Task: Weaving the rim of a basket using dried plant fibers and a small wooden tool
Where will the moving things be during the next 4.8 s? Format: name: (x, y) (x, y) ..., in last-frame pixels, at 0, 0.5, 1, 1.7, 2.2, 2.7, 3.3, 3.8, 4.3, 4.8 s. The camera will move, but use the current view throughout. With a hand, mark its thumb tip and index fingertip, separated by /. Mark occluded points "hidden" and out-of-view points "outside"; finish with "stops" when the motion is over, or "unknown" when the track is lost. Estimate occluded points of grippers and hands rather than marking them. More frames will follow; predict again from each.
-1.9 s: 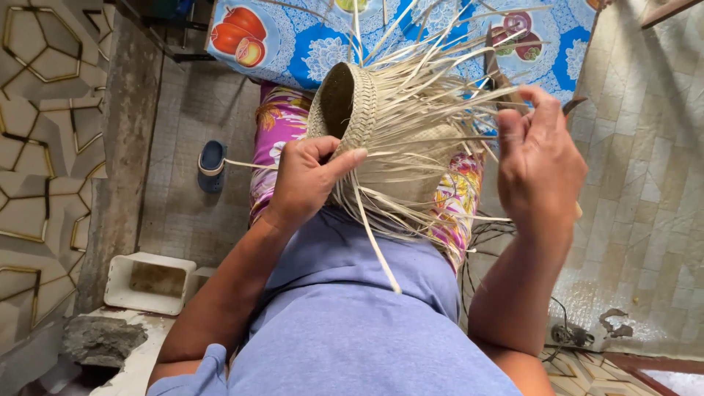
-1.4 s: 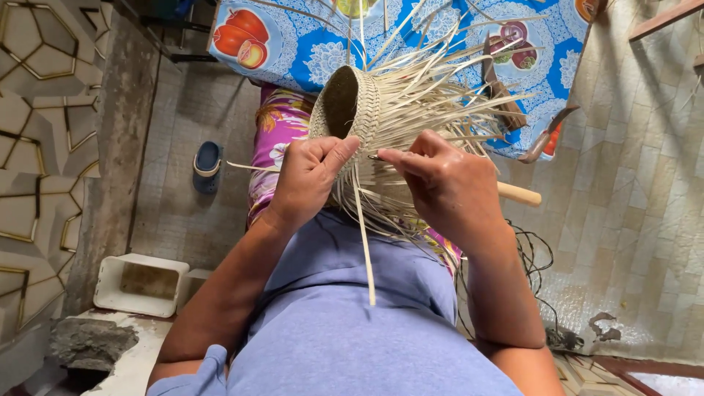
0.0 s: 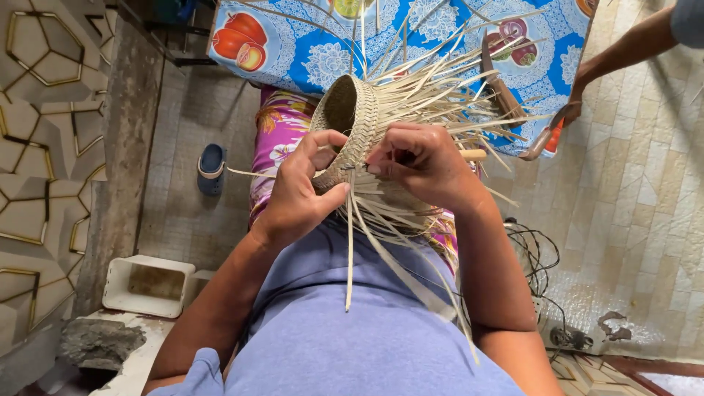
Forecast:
awl with light wooden handle: (451, 157) (453, 160) (429, 155) (429, 155) (429, 155) (429, 155) (429, 155) (429, 155) (442, 152) (455, 148)
knife with dark wooden handle: (496, 84) (496, 84) (496, 84) (536, 60) (472, 186) (408, 176) (499, 119) (530, 100) (521, 84) (521, 84)
left hand: (347, 188)/(349, 141) (363, 189)/(357, 187) (358, 192)/(346, 219) (345, 177)/(344, 166) (386, 199)/(383, 202) (391, 212)/(392, 217) (353, 151)/(358, 157) (328, 158)/(336, 159) (343, 194)/(328, 221) (356, 177)/(354, 176)
right hand: (366, 168)/(375, 168) (360, 171)/(371, 170) (502, 51)/(496, 44) (527, 60)/(528, 70) (472, 173)/(459, 211) (405, 163)/(409, 213) (384, 250)/(417, 279) (483, 49)/(491, 87) (379, 177)/(360, 163) (359, 175)/(365, 179)

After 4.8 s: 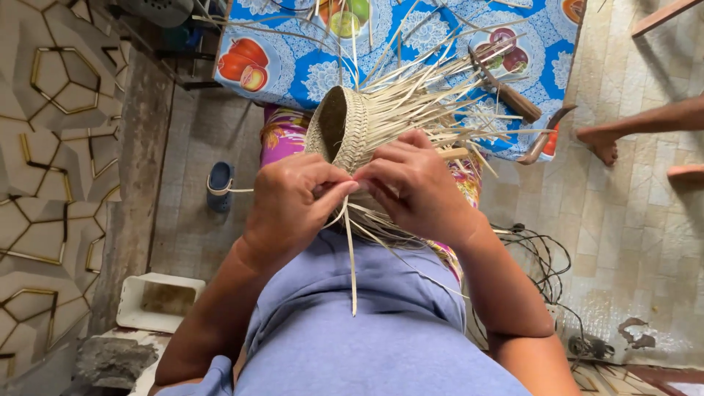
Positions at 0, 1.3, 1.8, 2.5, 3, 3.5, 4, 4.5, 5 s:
woven straw basket: (370, 136) (374, 142) (375, 142) (380, 146) (383, 147) (380, 143) (376, 140) (375, 154) (375, 148)
awl with light wooden handle: (445, 155) (448, 163) (454, 165) (473, 189) (516, 195) (480, 197) (444, 200) (449, 202) (454, 205)
left hand: (354, 186)/(351, 185) (323, 191)/(321, 196) (326, 189)/(322, 194) (335, 189)/(329, 188) (347, 175)/(339, 180) (341, 184)/(333, 182) (356, 180)/(345, 161) (353, 172)/(329, 197) (354, 172)/(338, 197)
right hand: (356, 184)/(362, 188) (387, 176)/(359, 173) (395, 175)/(355, 174) (413, 193)/(375, 173) (452, 185)/(426, 149) (375, 185)/(373, 175) (361, 183)/(369, 179) (458, 146)/(469, 141) (374, 183)/(383, 181)

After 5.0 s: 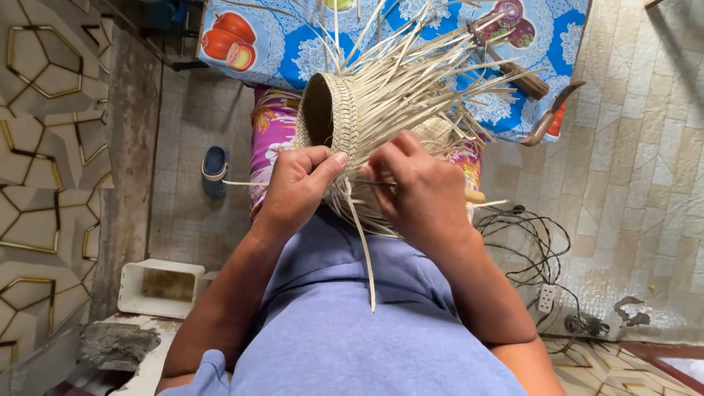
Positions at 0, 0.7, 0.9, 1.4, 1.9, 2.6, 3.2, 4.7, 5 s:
awl with light wooden handle: (451, 194) (490, 186) (498, 184) (523, 179) (480, 166) (469, 163) (445, 141) (436, 149) (446, 146)
left hand: (346, 160)/(329, 187) (340, 163)/(332, 180) (356, 178)/(348, 176) (341, 159)/(335, 164) (340, 129)/(304, 159) (338, 135)/(341, 157) (329, 154)/(332, 135) (340, 179)/(339, 181) (310, 173)/(312, 168)
right hand: (367, 172)/(376, 169) (400, 147)/(407, 154) (403, 147)/(411, 154) (449, 118)/(480, 112) (384, 153)/(367, 151) (387, 151)/(374, 157) (360, 153)/(367, 154) (359, 173)/(364, 182) (368, 166)/(369, 169)

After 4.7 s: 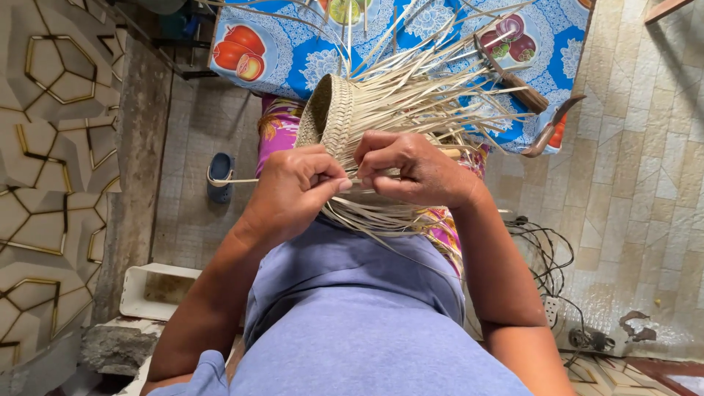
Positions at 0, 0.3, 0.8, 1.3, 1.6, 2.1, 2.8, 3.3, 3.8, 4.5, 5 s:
woven straw basket: (368, 130) (369, 133) (372, 129) (371, 130) (370, 130) (372, 132) (374, 133) (378, 138) (384, 145) (373, 153) (376, 150)
awl with light wooden handle: (440, 155) (450, 153) (448, 149) (449, 150) (452, 149) (458, 153) (455, 173) hidden hidden (483, 194) hidden
left hand: (346, 183)/(344, 185) (317, 177)/(318, 172) (324, 172)/(319, 174) (323, 172)/(317, 176) (324, 172)/(318, 175) (330, 172)/(324, 172) (329, 169)/(315, 169) (347, 167)/(333, 160) (354, 146)/(352, 168) (359, 170)/(349, 191) (369, 174)/(362, 186)
right hand: (364, 178)/(369, 186) (373, 171)/(373, 174) (370, 165)/(356, 167) (378, 163)/(349, 166) (382, 163)/(350, 165) (391, 165)/(354, 165) (401, 174)/(365, 158) (460, 156)/(461, 125) (386, 173)/(383, 165) (424, 155)/(425, 159) (375, 177)/(380, 167)

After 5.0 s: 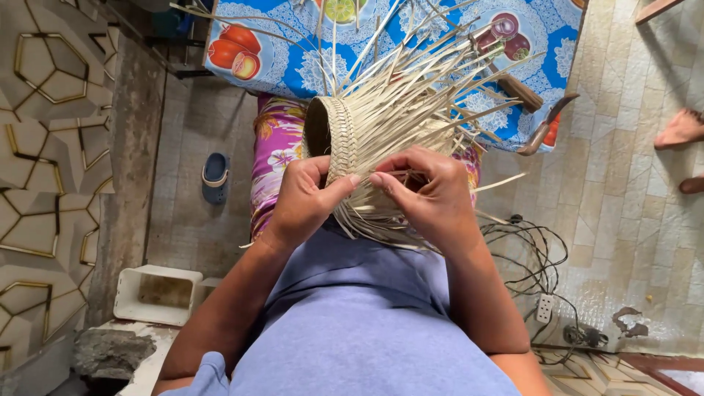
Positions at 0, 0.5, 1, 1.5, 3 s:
woven straw basket: (374, 150) (375, 149) (373, 152) (377, 152) (358, 141)
left hand: (367, 173)/(360, 186) (366, 176)/(354, 191) (364, 176)/(353, 188) (371, 183)/(363, 183) (337, 140)/(304, 172)
right hand: (373, 176)/(377, 167) (374, 175)/(379, 167) (401, 150)/(414, 160) (408, 146)/(421, 157) (384, 159)/(361, 155)

